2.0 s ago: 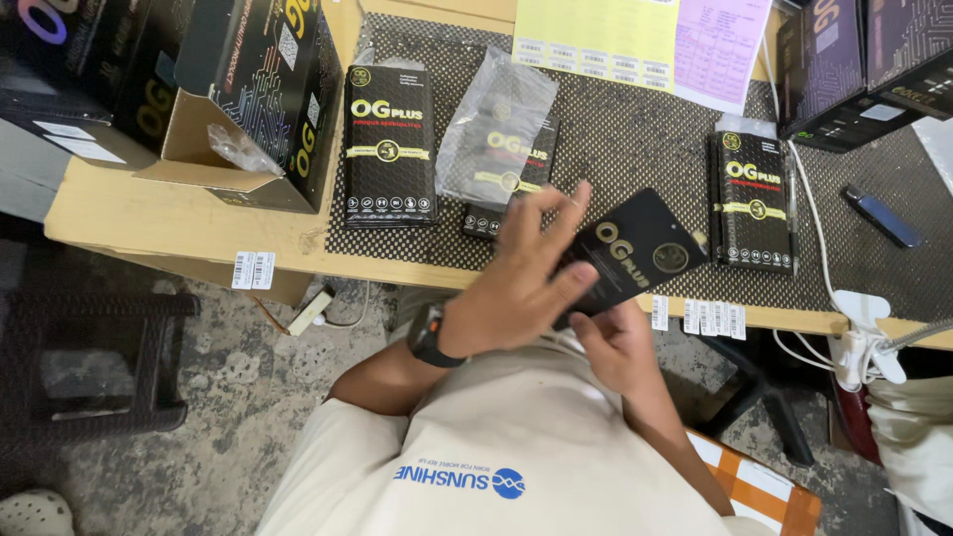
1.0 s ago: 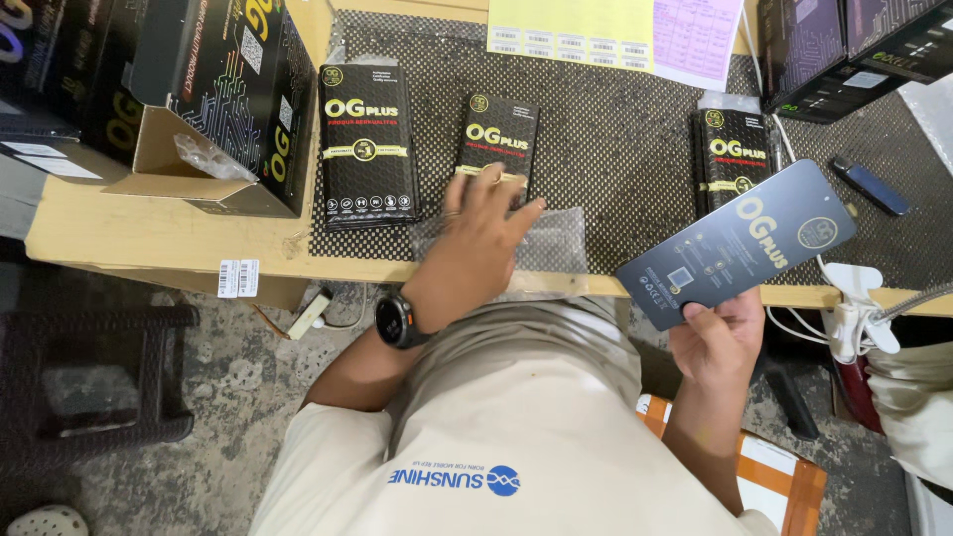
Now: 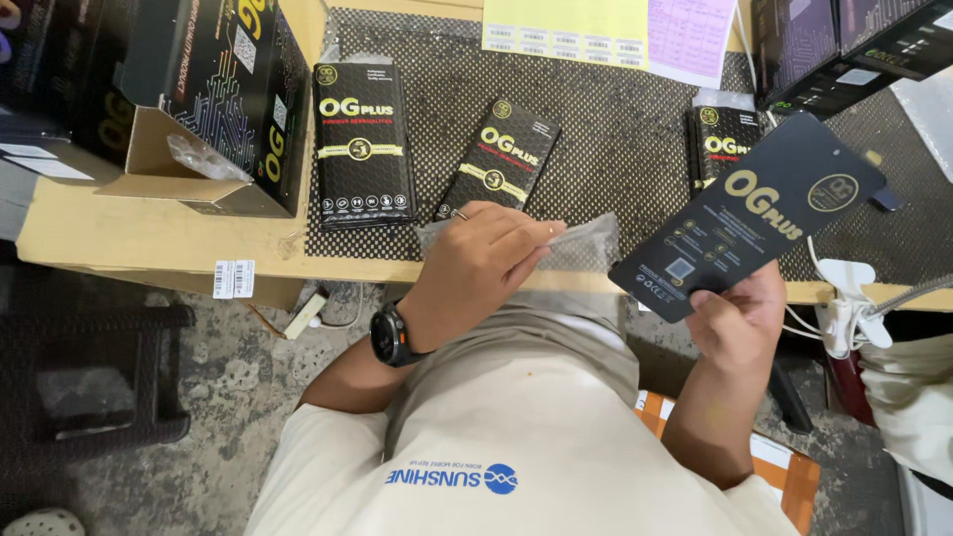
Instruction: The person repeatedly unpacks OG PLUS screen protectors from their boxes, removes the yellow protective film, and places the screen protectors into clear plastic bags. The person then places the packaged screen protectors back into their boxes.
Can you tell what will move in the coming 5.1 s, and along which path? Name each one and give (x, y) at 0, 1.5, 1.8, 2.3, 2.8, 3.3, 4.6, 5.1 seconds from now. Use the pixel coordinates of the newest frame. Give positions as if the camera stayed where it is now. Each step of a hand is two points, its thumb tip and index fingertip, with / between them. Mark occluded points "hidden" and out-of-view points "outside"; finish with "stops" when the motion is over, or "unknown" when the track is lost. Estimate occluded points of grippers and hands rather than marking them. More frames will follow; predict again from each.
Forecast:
phone screen panel with black front: (749, 217) (625, 263) (622, 266) (612, 278) (595, 295) (628, 287) (625, 306) (646, 313)
clear plastic bag: (543, 246) (591, 273) (598, 271) (610, 274) (607, 282) (645, 275) (635, 300) (662, 308)
left hand: (547, 250)/(564, 240) (588, 269)/(589, 246) (596, 268)/(597, 246) (608, 279)/(611, 248) (627, 282)/(633, 242) (532, 276)/(549, 246) (567, 295)/(572, 258) (577, 279)/(588, 249)
right hand: (702, 301)/(723, 248) (626, 278)/(640, 240) (635, 275)/(654, 224) (649, 285)/(683, 224) (636, 292)/(629, 254) (757, 304)/(720, 288) (686, 300)/(693, 273) (711, 309)/(723, 324)

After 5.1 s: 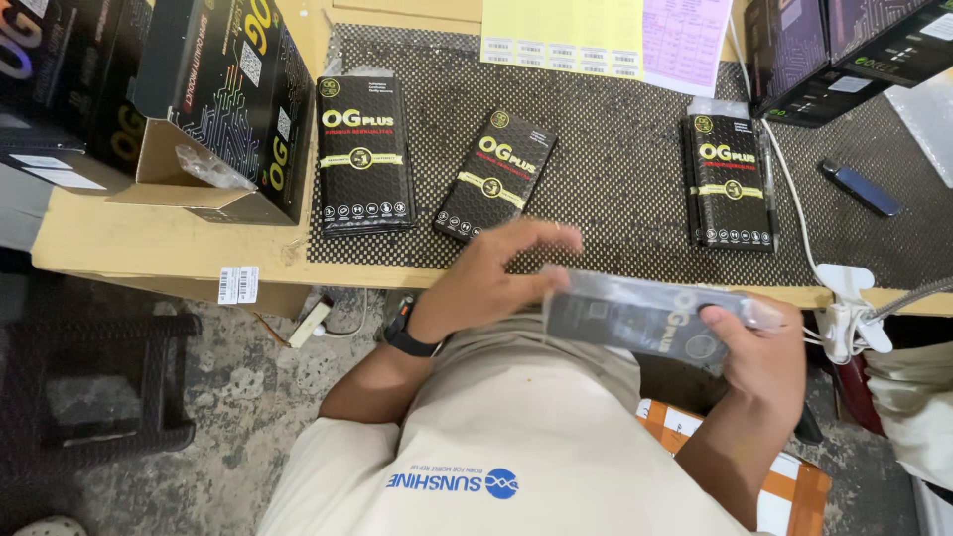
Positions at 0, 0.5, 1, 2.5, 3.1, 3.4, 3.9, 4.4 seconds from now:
phone screen panel with black front: (643, 320) (714, 300) (725, 331) hidden hidden hidden hidden hidden
clear plastic bag: (658, 316) (726, 297) (742, 329) (707, 271) (811, 87) hidden hidden hidden
black OG PLUS box: (494, 176) (525, 209) (537, 254) (645, 279) (792, 176) (726, 171) (726, 169) (736, 176)
black OG PLUS box: (363, 152) (363, 152) (363, 152) (363, 152) (363, 152) (363, 154) (371, 181) (594, 294)
left hand: (570, 286)/(581, 257) (559, 258)/(526, 225) (526, 284)/(585, 236) (652, 368)/(643, 204) (409, 246)/(400, 205) (393, 244)/(376, 202) (361, 236)/(366, 236) (522, 325)/(536, 299)
right hand: (708, 316)/(720, 332) (778, 312)/(785, 324) (798, 332)/(803, 346) (608, 383)/(632, 268) (794, 217)/(832, 174) (692, 224)/(752, 183) (688, 219)/(752, 182) (686, 341)/(623, 306)

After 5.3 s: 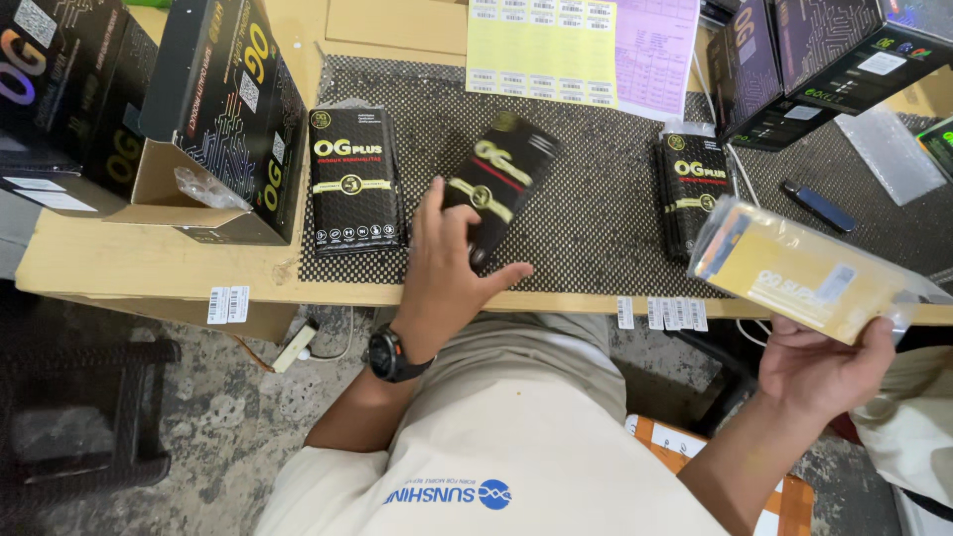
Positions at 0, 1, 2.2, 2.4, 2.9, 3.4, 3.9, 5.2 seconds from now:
phone screen panel with yellow back: (801, 274) (638, 271) (845, 301) (798, 292) (642, 304) (579, 172) (532, 179) (555, 189)
clear plastic bag: (816, 277) (635, 269) (505, 168) (469, 174) stops
left hand: (529, 277)/(475, 233) (560, 334)/(569, 325) (461, 255)/(466, 231) (466, 256)/(467, 216) (593, 358)/(628, 318) (550, 318)/(558, 207) (530, 334)/(533, 216) (555, 334)/(551, 247)
right hand: (884, 331)/(878, 280) (656, 277)/(661, 273) (897, 353)/(907, 304) (854, 331)/(857, 283) (672, 272)/(670, 279) (602, 315)/(584, 308) (554, 312)/(549, 313) (576, 328)/(571, 341)

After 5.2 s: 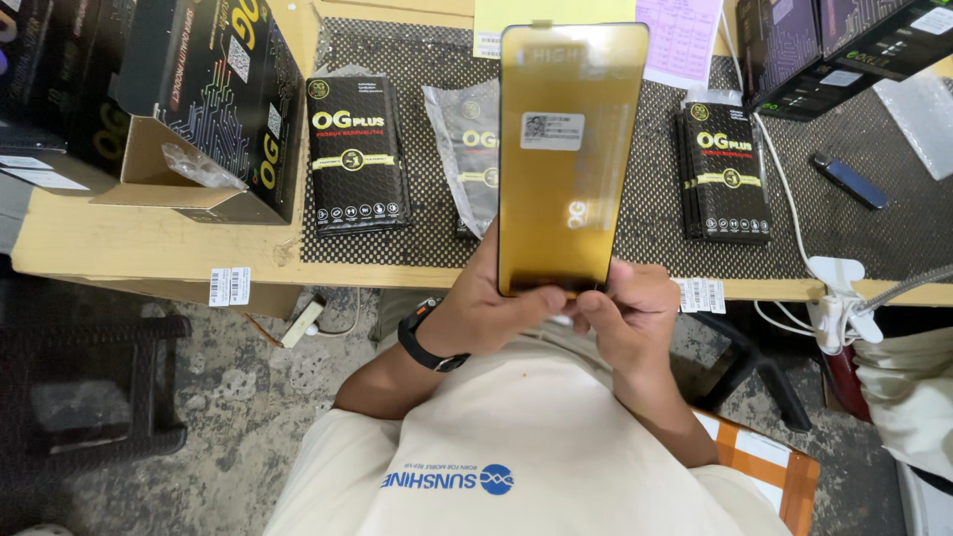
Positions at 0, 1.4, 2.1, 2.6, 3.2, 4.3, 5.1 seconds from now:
phone screen panel with yellow back: (566, 161) (535, 151) (544, 155) (551, 158) (632, 181) (586, 205) (563, 157)
clear OG PLUS printed film: hidden hidden hidden hidden (632, 181) (589, 203) (553, 285)
left hand: (564, 317)/(561, 224) (533, 261)/(530, 200) (550, 269)/(553, 210) (550, 276)/(551, 207) (602, 284)/(579, 186) (526, 287)/(533, 253) (522, 257)/(520, 230)
right hand: (586, 310)/(580, 322) (584, 281)/(605, 293) (585, 273)/(601, 282) (577, 282)/(601, 282) (603, 251)/(608, 214) (688, 185)/(696, 186) (613, 348)/(619, 359)

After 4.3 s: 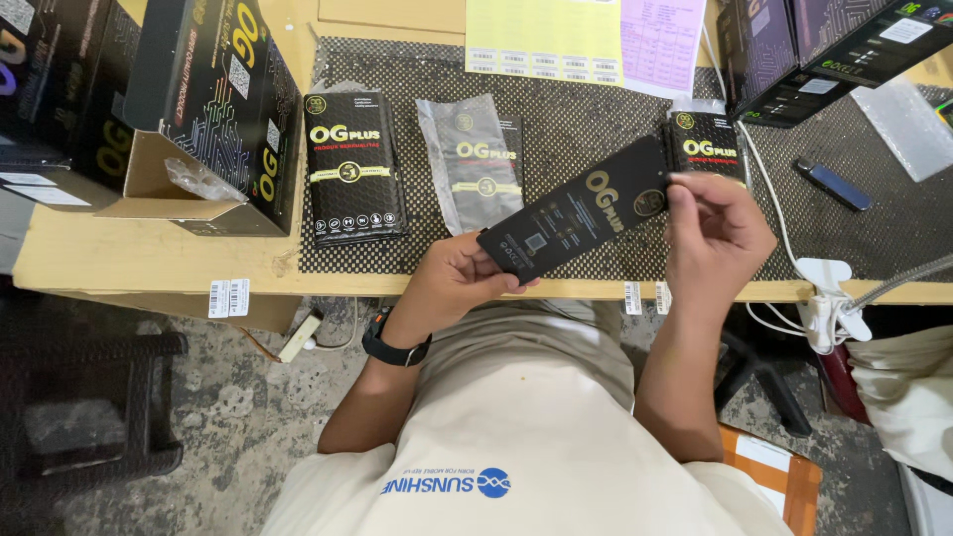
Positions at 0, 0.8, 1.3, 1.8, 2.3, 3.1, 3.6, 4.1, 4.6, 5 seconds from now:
phone screen panel with yellow back: (578, 211) (554, 166) (585, 236) (590, 246) (591, 246) (595, 248) (591, 263) (594, 271) (588, 282) (587, 280)
clear OG PLUS printed film: (581, 210) (547, 290) (604, 300) (598, 308) (598, 303) (594, 276) (594, 264) (596, 274) (591, 275) (589, 269)
left hand: (521, 293)/(527, 259) (516, 264)/(514, 237) (519, 307)/(525, 279) (502, 289)/(511, 251) (507, 289)/(516, 246) (503, 285)/(514, 253) (504, 285)/(521, 252) (502, 286)/(522, 258) (504, 260)/(508, 287) (507, 260)/(494, 292)
right hand: (675, 191)/(683, 191) (608, 351)/(614, 361) (704, 305)/(691, 294) (688, 323)/(685, 314) (688, 324)/(685, 317) (689, 316)/(688, 305) (685, 288)/(696, 289) (690, 313)/(689, 307) (691, 298)/(690, 295) (694, 276)/(690, 273)

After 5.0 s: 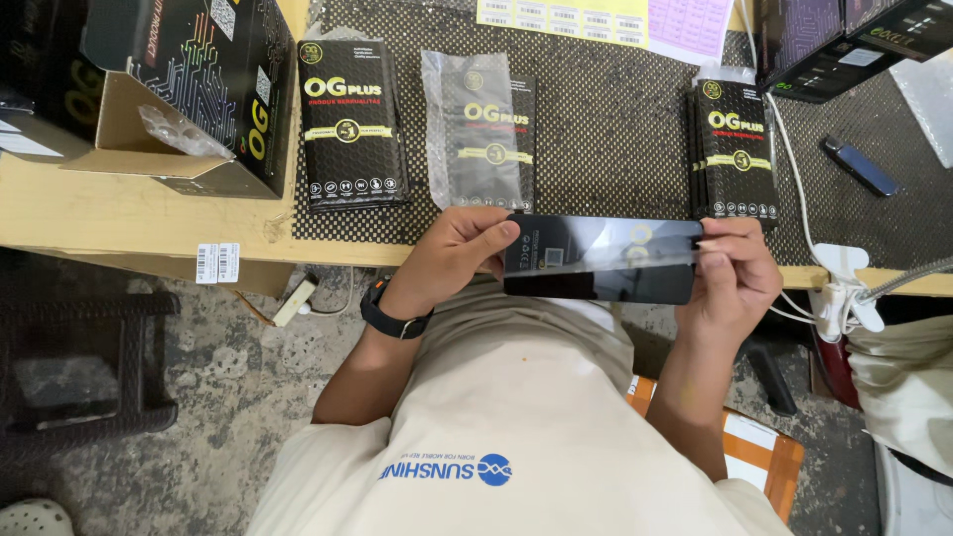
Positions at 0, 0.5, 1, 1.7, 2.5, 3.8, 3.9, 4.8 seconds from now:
phone screen panel with yellow back: (600, 259) (610, 272) (614, 263) (573, 144) (552, 145) (556, 145) (527, 132) (483, 136)
clear OG PLUS printed film: (603, 247) (620, 245) (617, 263) (573, 144) (552, 145) hidden hidden hidden
left hand: (518, 234)/(501, 268) (532, 253)/(508, 283) (528, 244)/(513, 270) (524, 239)/(515, 210) (524, 240)/(503, 199) (556, 249)/(543, 163) (542, 219)/(555, 176) (492, 252)/(515, 175)
right hand: (714, 259)/(708, 255) (741, 239)/(736, 237) (735, 287)/(736, 291) (525, 300)/(523, 208) (542, 215)/(543, 191) (503, 270)/(544, 201) (490, 272)/(533, 199) (522, 267)/(514, 234)

